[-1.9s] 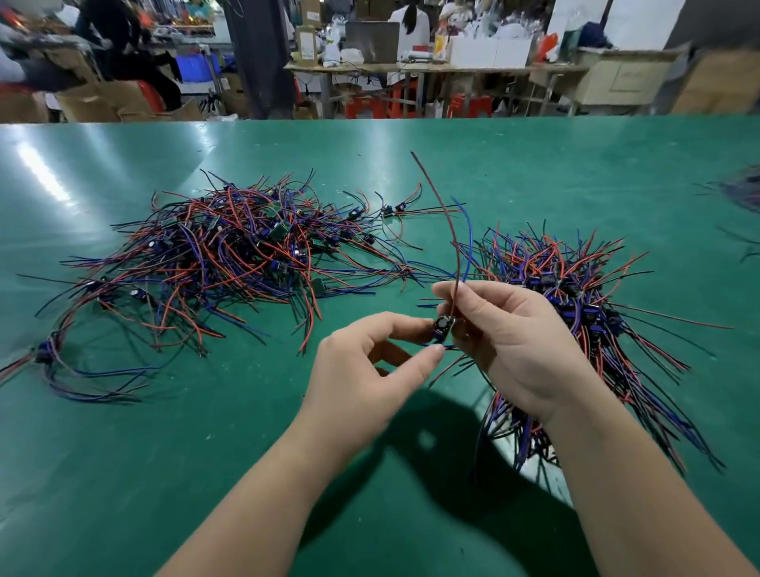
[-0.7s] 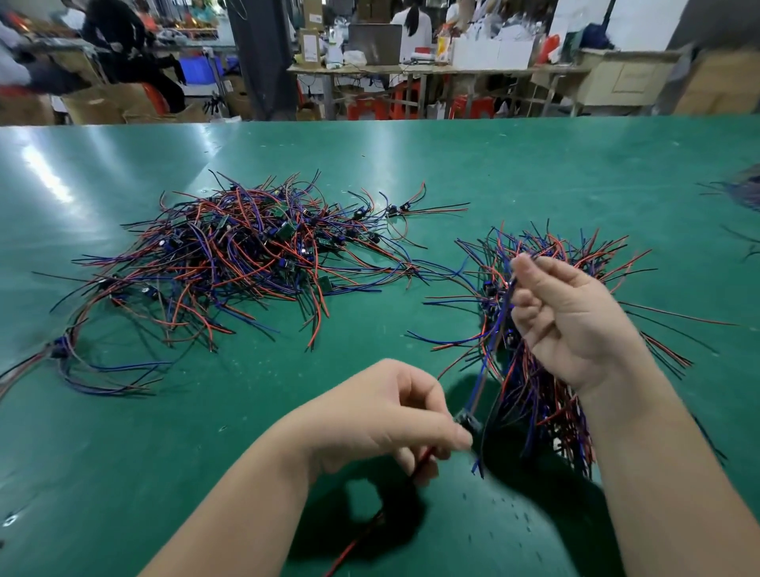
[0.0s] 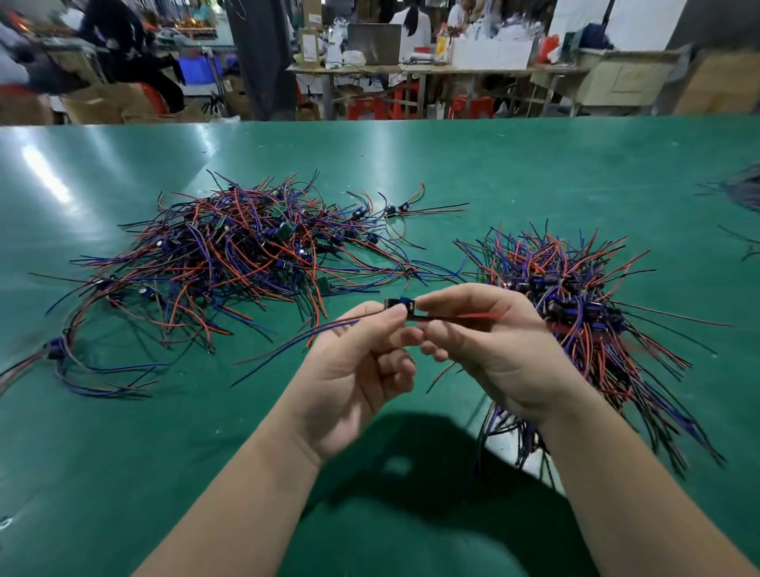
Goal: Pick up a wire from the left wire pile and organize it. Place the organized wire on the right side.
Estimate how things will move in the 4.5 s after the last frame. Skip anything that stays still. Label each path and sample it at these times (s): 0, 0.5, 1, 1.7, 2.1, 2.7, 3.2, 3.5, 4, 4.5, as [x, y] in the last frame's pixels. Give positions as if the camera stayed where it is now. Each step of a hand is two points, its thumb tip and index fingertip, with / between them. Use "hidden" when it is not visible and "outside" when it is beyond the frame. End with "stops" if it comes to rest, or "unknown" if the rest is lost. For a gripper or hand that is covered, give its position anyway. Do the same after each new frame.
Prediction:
red, blue and black wire with small module: [400, 308] [481, 291] [429, 349] [401, 337] [415, 328] [539, 281] hidden hidden hidden hidden
red, blue and black wire with small module: hidden hidden hidden hidden hidden hidden [353, 284] [420, 335] [344, 275] [326, 276]
left hand: [418, 320]/[395, 315] [399, 304]/[421, 294] [440, 363]/[426, 358] [400, 325]/[392, 335] [408, 319]/[421, 339] [322, 321]/[331, 313] [361, 305]/[355, 277] [432, 398]/[430, 383] [358, 290]/[373, 278] [338, 290]/[346, 272]
right hand: [422, 341]/[414, 308] [494, 269]/[484, 289] [433, 303]/[450, 324] [399, 342]/[392, 317] [403, 343]/[407, 322] [531, 279]/[532, 256] [433, 301]/[416, 294] [410, 326]/[405, 303] [375, 366]/[365, 352] [392, 335]/[392, 321]

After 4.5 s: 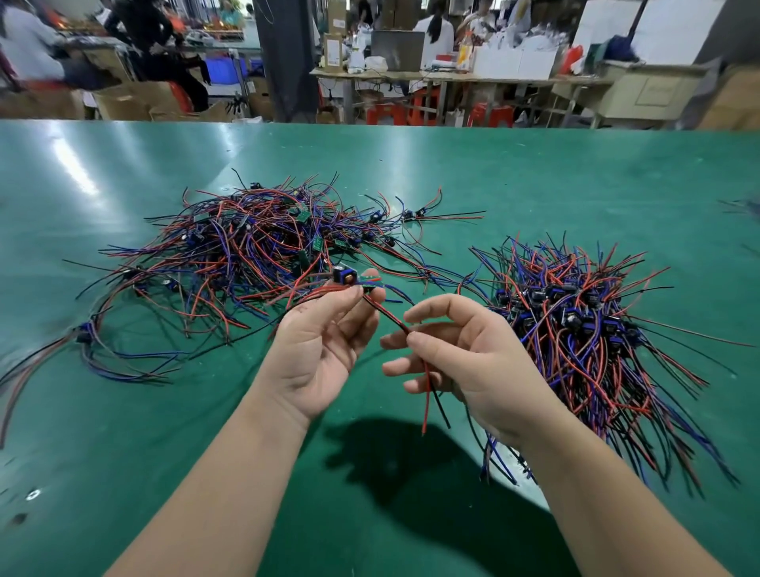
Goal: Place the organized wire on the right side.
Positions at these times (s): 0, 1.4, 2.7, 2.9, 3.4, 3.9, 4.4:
red, blue and black wire with small module: [346, 276] [552, 247] hidden hidden hidden hidden hidden
red, blue and black wire with small module: hidden hidden [414, 333] [403, 341] [428, 361] [438, 380] [438, 413]
left hand: [357, 290]/[365, 273] [321, 299]/[318, 310] [414, 312]/[437, 322] [404, 317]/[425, 320] [431, 343]/[447, 354] [445, 392]/[443, 385] [441, 401]/[467, 391]
right hand: [407, 337]/[408, 323] [566, 246]/[520, 245] [407, 335]/[400, 374] [407, 343]/[402, 382] [425, 331]/[413, 333] [503, 281]/[510, 282] [569, 250]/[534, 262]

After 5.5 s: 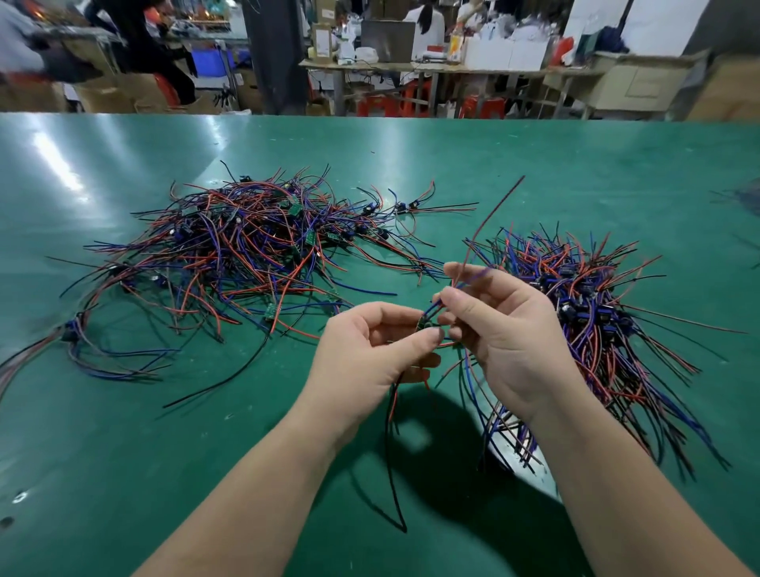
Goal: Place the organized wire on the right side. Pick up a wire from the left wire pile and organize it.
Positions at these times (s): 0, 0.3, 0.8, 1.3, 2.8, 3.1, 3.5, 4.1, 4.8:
red, blue and black wire with small module: [425, 327] [436, 340] [455, 395] [422, 325] hidden hidden hidden hidden hidden
red, blue and black wire with small module: [370, 314] [370, 314] [370, 314] hidden [393, 282] [448, 303] [443, 327] [455, 422] [449, 315]
left hand: [444, 335]/[428, 321] [438, 333]/[440, 332] [467, 393]/[467, 386] [423, 322]/[419, 328] [385, 318]/[394, 287] [418, 336]/[440, 312] [450, 333]/[438, 311] [475, 412]/[476, 402] [437, 352]/[435, 340]
right hand: [448, 294]/[445, 270] [434, 316]/[421, 303] [550, 250]/[550, 265] [407, 340]/[415, 316] [494, 266]/[489, 271] [457, 279]/[439, 297] [441, 314]/[441, 312] [565, 237]/[559, 253] [461, 297]/[450, 290]

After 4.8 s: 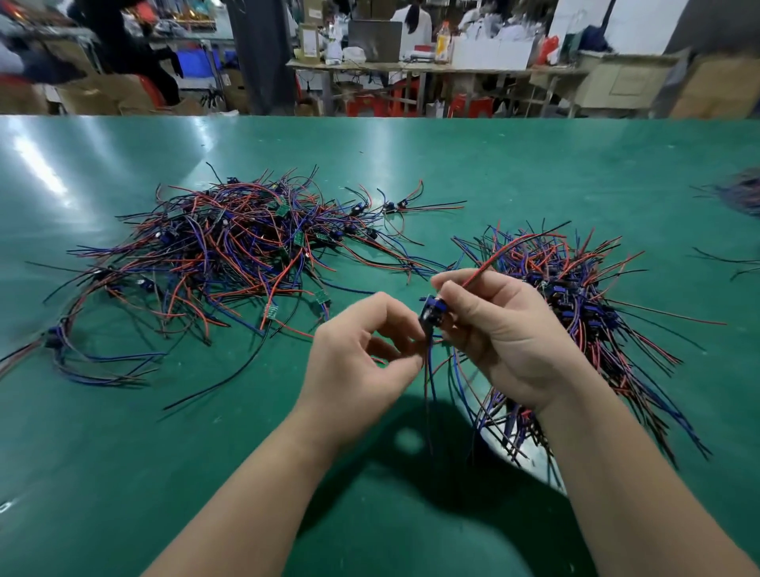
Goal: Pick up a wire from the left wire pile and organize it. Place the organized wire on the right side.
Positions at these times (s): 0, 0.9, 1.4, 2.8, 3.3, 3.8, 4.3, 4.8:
red, blue and black wire with small module: [433, 312] [418, 335] [500, 237] hidden hidden hidden hidden hidden
red, blue and black wire with small module: [323, 308] hidden hidden [416, 323] [430, 428] [384, 297] [450, 321] [483, 450]
left hand: [424, 349]/[421, 336] [419, 329]/[420, 325] [380, 297]/[367, 302] [430, 336]/[424, 339] [441, 463]/[426, 430] [376, 300]/[386, 288] [406, 299]/[429, 318] [481, 470]/[468, 453]
right hand: [446, 294]/[435, 287] [573, 220]/[565, 212] [473, 253]/[489, 215] [431, 287]/[425, 296] [488, 245]/[481, 277] [405, 337]/[408, 301] [447, 295]/[454, 310] [491, 256]/[476, 263]

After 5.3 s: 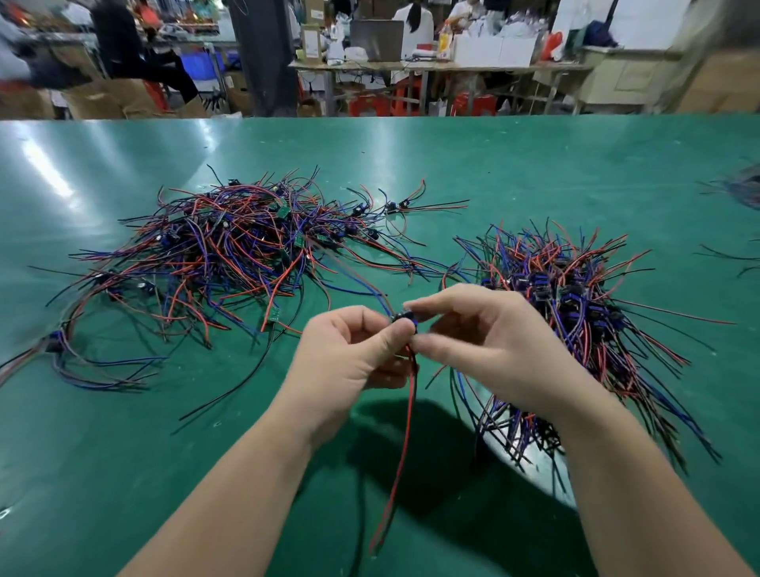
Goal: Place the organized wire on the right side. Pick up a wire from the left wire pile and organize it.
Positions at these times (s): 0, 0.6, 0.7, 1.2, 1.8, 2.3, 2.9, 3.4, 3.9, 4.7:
red, blue and black wire with small module: [405, 321] [594, 232] [573, 254] [526, 298] hidden hidden hidden hidden hidden hidden
red, blue and black wire with small module: [273, 326] [270, 328] [270, 328] [268, 329] [330, 279] [411, 330] [405, 319] [433, 320] [422, 341] [436, 381]
left hand: [411, 330]/[395, 339] [323, 291]/[329, 290] [309, 308]/[294, 284] [301, 333]/[284, 316] [342, 293]/[338, 261] [436, 350]/[426, 317] [402, 310]/[408, 281] [418, 337]/[433, 297] [428, 348]/[438, 333] [447, 400]/[448, 385]
right hand: [410, 338]/[404, 309] [581, 229]/[598, 204] [557, 257]/[565, 241] [507, 309]/[539, 267] [499, 303]/[531, 249] [425, 303]/[401, 301] [439, 296]/[434, 275] [462, 280]/[480, 267] [414, 325]/[402, 316] [489, 265]/[502, 277]

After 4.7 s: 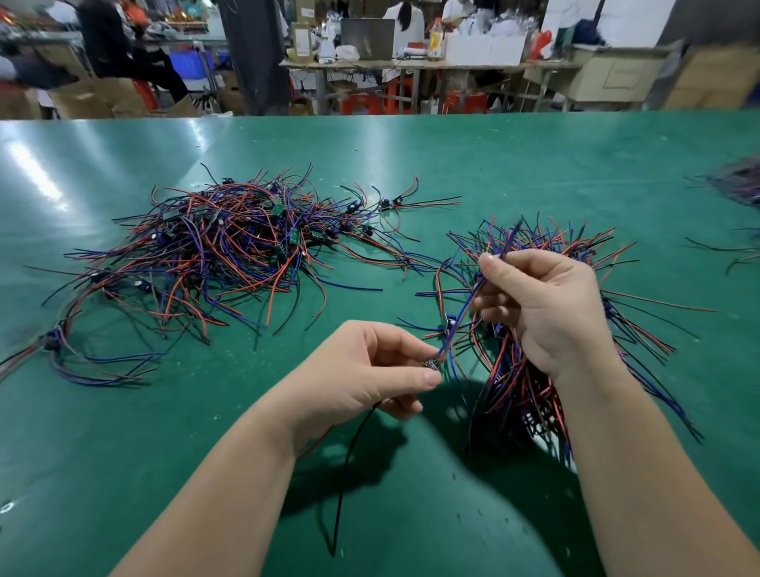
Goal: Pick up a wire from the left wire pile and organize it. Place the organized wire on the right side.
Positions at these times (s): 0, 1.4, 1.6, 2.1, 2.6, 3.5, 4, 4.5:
red, blue and black wire with small module: [432, 365] [421, 292] [410, 300] [441, 335] [385, 293] hidden hidden hidden
red, blue and black wire with small module: [293, 236] [293, 236] [293, 236] [293, 236] [293, 236] [293, 236] [402, 249] [375, 285]
left hand: [443, 386]/[444, 372] [390, 318]/[419, 276] [387, 282]/[394, 276] [450, 351]/[437, 344] [395, 302]/[389, 296] [307, 285]/[301, 262] [437, 376]/[449, 378] [368, 278]/[385, 264]
right hand: [481, 257]/[494, 268] [434, 285]/[423, 278] [430, 293]/[422, 286] [491, 246]/[501, 250] [448, 267]/[456, 264] [542, 243]/[547, 216] [447, 286]/[438, 259] [391, 369]/[368, 345]

